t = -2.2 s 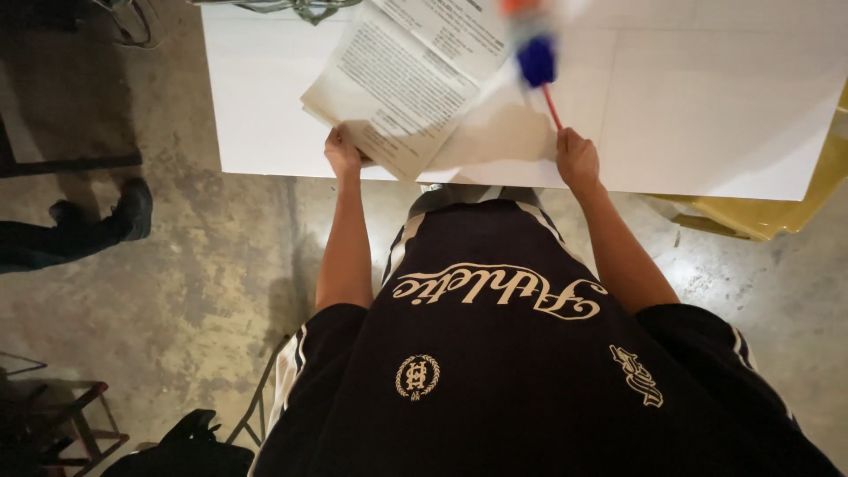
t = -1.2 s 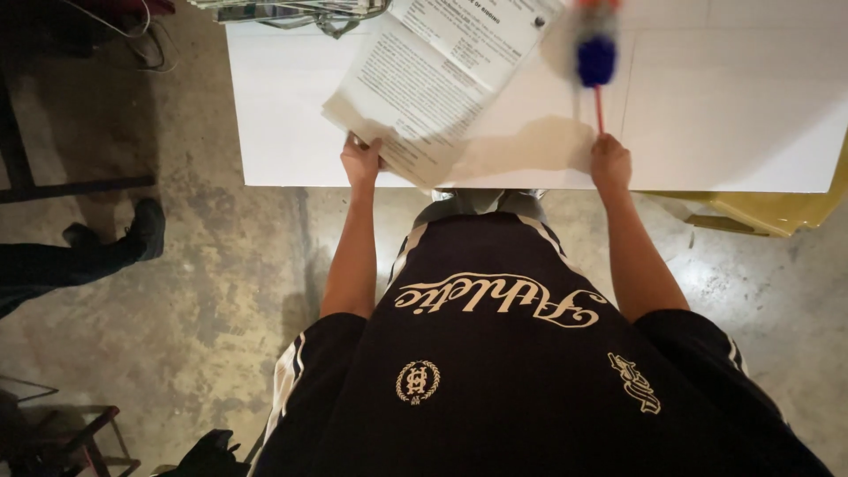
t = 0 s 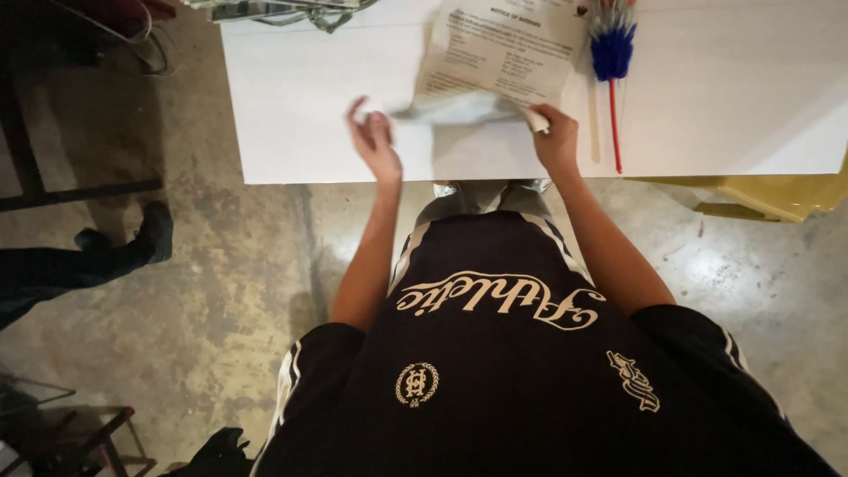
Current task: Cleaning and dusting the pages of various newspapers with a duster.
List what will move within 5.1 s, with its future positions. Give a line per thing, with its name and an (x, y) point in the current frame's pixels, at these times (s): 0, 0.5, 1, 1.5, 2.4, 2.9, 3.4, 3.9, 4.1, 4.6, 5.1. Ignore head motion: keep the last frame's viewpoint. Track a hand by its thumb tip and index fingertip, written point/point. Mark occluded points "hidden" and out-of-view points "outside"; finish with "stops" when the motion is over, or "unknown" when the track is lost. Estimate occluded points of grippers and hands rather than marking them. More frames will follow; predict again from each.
Chronicle newspaper with red masthead: (493, 64) (514, 49) (473, 57) (504, 21) outside outside outside outside stops
left hand: (378, 110)/(368, 97) (434, 110)/(430, 87) (462, 141)/(461, 88) (453, 24)/(467, 26) outside outside outside outside outside outside outside
right hand: (532, 122)/(528, 108) (573, 91)/(612, 72) (522, 103)/(522, 104) (527, 103)/(534, 87) outside outside outside (654, 17)/(640, 30) (598, 4)/(591, 38) outside outside

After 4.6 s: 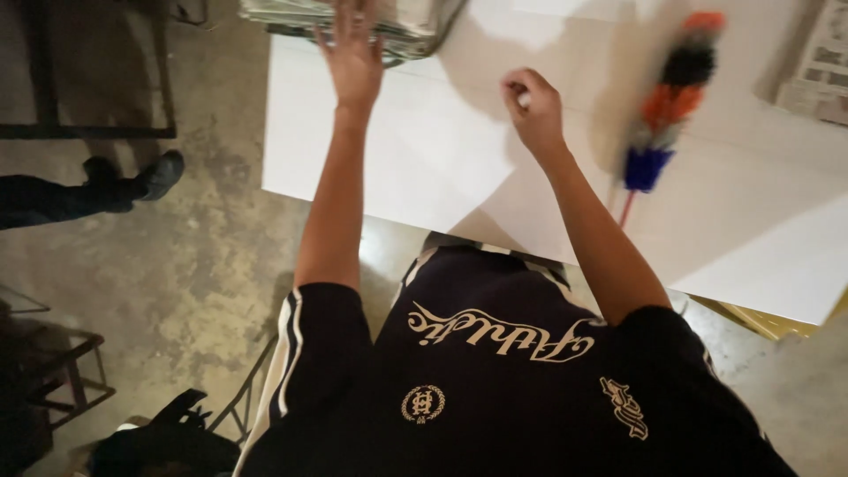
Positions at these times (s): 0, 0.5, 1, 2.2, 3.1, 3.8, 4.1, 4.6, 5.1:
multicolored feather duster with red handle: (659, 133) (659, 133) (659, 133) (659, 133) (659, 133) (659, 133) (659, 133) (657, 118) (530, 117)
Bulletin newspaper with blue masthead: (347, 11) outside (413, 28) (568, 158) (562, 224) (682, 270) (708, 263) (632, 142) (631, 202)
left hand: (377, 30)/outside (387, 28)/(397, 17) (461, 100)/(461, 94) (467, 142)/(465, 139) (479, 171)/(478, 170) (557, 197)/(552, 162) (546, 115)/(548, 96) (495, 92)/(455, 36) (492, 191)/(480, 142)
right hand: (504, 87)/(507, 85) (458, 50)/(460, 41) (506, 67)/(506, 63) (574, 168)/(585, 171) (533, 151)/(527, 158) (667, 139)/(649, 147) (725, 133)/(724, 112) (625, 219)/(628, 221) (587, 202)/(594, 203)

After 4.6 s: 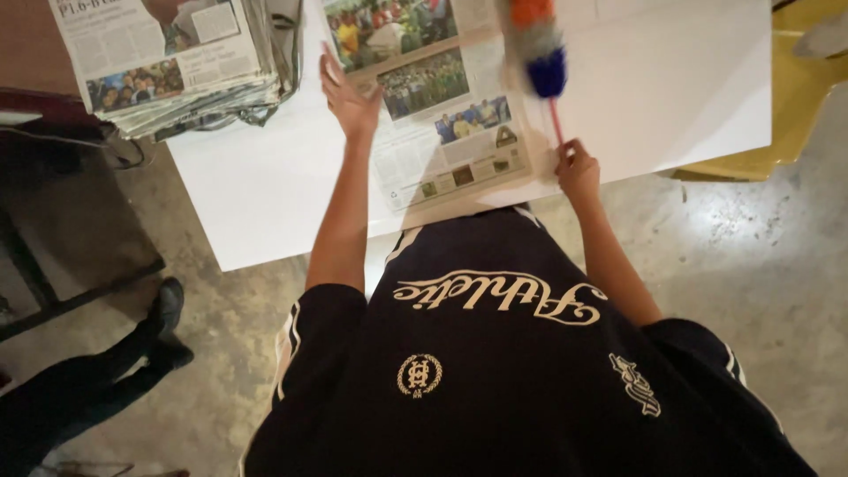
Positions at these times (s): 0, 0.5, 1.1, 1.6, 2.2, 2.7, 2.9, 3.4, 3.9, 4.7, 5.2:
multicolored feather duster with red handle: (542, 50) (430, 100) (500, 72) (555, 119) (482, 108) (537, 38) (490, 61) (525, 45) (446, 157) (574, 36) (568, 39)
Bulletin newspaper with blue masthead: (424, 80) (446, 133) (446, 133) (446, 133) (446, 133) (446, 133) (446, 133) (446, 133) (446, 133) (446, 133) (444, 109)
left hand: (382, 91)/(322, 58) (424, 180)/(391, 140) (409, 176)/(409, 143) (420, 172)/(396, 148) (410, 169)/(418, 143) (409, 158)/(421, 146) (409, 158)/(419, 143) (476, 175)/(475, 159) (475, 187)/(471, 173) (486, 165)/(487, 156) (385, 144)/(385, 139)
right hand: (556, 155)/(560, 156) (515, 154)/(523, 152) (536, 147)/(540, 146) (575, 213)/(577, 212) (551, 173)/(559, 177) (550, 115)/(551, 123) (557, 123)/(557, 130) (570, 132)/(568, 149) (545, 174)/(553, 166) (583, 124)/(575, 147) (561, 124)/(560, 144)

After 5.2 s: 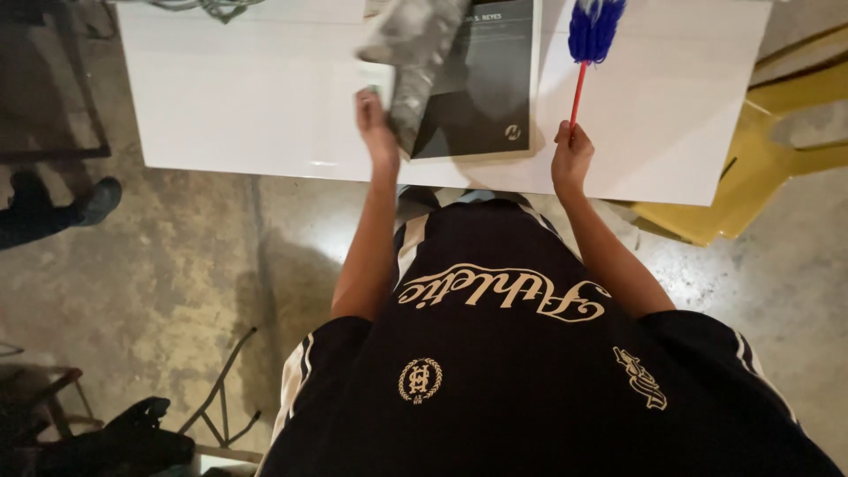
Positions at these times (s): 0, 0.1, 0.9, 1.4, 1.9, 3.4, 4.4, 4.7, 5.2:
multicolored feather duster with red handle: (594, 29) (592, 26) (621, 15) (447, 93) (537, 19) (540, 25) stops
Bulletin newspaper with blue masthead: (457, 66) (439, 70) (452, 68) (448, 80) (429, 83) (434, 75) (398, 90) (398, 91) (425, 89)
left hand: (375, 96)/(377, 90) (344, 100)/(346, 95) (335, 148)/(336, 153) (334, 156)/(333, 147) (335, 151)/(332, 150) (384, 185)/(372, 202) (387, 201)/(388, 197) (402, 196)/(398, 190) (412, 208)/(407, 210)
right hand: (564, 120)/(557, 141) (556, 117)/(551, 137) (579, 112)/(583, 112) (527, 149)/(537, 150) (537, 110)/(551, 117) (464, 14)/(478, 13) unknown

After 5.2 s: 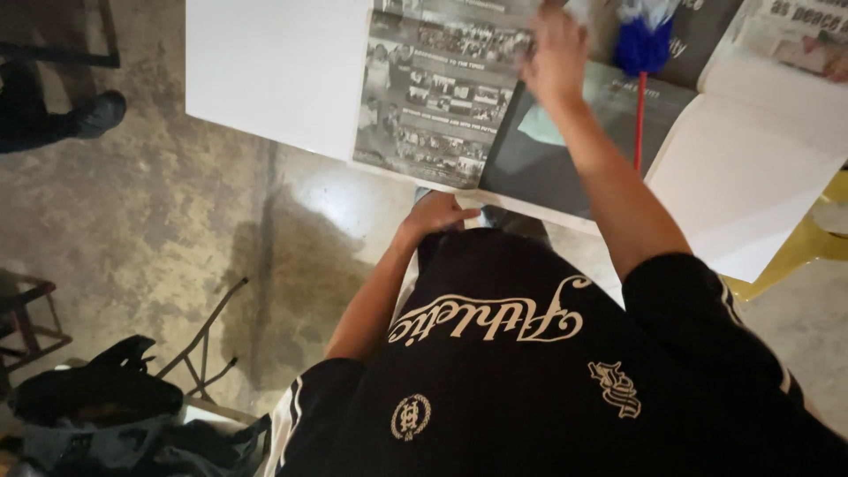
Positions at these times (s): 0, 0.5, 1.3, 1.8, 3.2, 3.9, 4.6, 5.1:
multicolored feather duster with red handle: (644, 33) (644, 33) (499, 55) (478, 103) (696, 72) (762, 97) (756, 74) (789, 90)
Bulletin newspaper with blue masthead: (517, 82) (517, 82) (517, 82) (556, 75) (549, 75) stops
left hand: (479, 199)/(469, 198) (503, 167)/(504, 188) (445, 169)/(443, 139) (401, 145)/(403, 134) (551, 181)/(558, 173) (561, 213)/(570, 204) (567, 203)/(560, 198) (517, 130)/(516, 130)
right hand: (528, 43)/(545, 7) (635, 119)/(668, 103) (594, 128)/(597, 138) (589, 136)/(594, 143) (671, 173)/(656, 184) (695, 180)/(675, 181) (687, 169)/(666, 177) (691, 174)/(674, 182)

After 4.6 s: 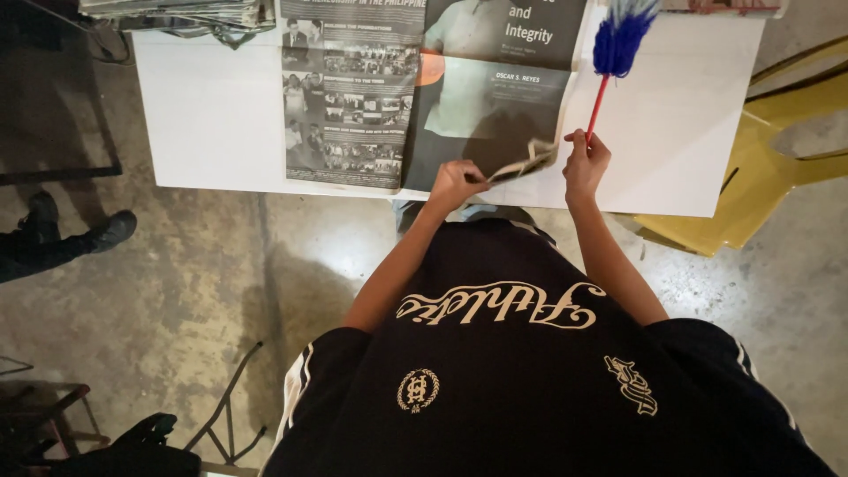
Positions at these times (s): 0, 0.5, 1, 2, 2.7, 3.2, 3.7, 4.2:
multicolored feather duster with red handle: (623, 36) (655, 42) (517, 53) (397, 134) (399, 52) (532, 18) (513, 55) (536, 122)
Bulletin newspaper with blue masthead: (421, 80) (425, 78) (411, 83) (420, 74) (424, 81) (426, 59) stops
left hand: (490, 185)/(482, 182) (421, 129)/(424, 130) (307, 160)/(310, 154) (328, 178)/(317, 181) (334, 180)/(300, 181) (388, 148)/(372, 125) (393, 148)/(385, 124) (392, 147)/(375, 119)
right hand: (580, 129)/(566, 140) (586, 133)/(575, 143) (536, 144)/(538, 147) (497, 126)/(503, 126) (491, 81)/(501, 90) (560, 115)/(560, 117) (579, 134)/(578, 133) (622, 165)/(628, 170)

